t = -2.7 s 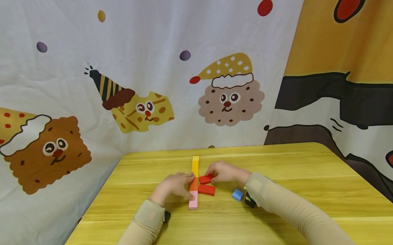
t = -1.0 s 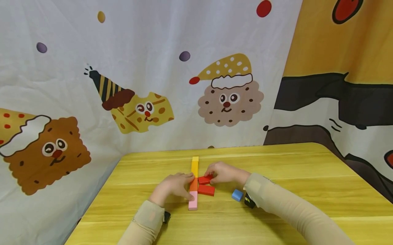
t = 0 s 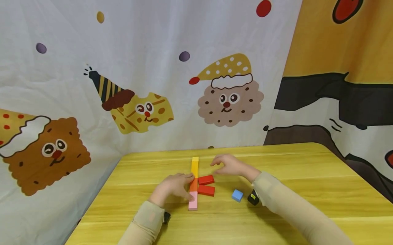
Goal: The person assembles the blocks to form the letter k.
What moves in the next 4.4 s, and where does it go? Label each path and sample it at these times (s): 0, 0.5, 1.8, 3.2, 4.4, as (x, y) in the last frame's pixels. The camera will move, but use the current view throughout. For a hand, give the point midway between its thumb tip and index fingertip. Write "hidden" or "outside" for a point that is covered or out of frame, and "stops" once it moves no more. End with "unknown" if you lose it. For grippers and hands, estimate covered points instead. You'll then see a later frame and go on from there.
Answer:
right hand: (214, 170) (224, 166) (227, 170) (227, 171) (226, 174)

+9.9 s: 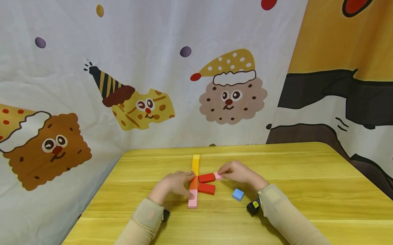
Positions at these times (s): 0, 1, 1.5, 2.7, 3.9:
right hand: (220, 176) (219, 176) (227, 173) (238, 197) (235, 197)

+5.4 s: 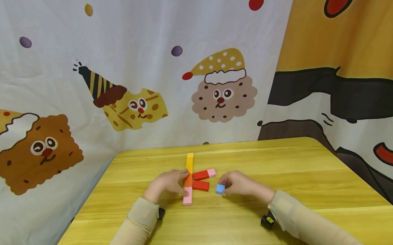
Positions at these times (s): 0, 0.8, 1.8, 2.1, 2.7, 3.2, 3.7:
right hand: (221, 192) (217, 191) (214, 189) stops

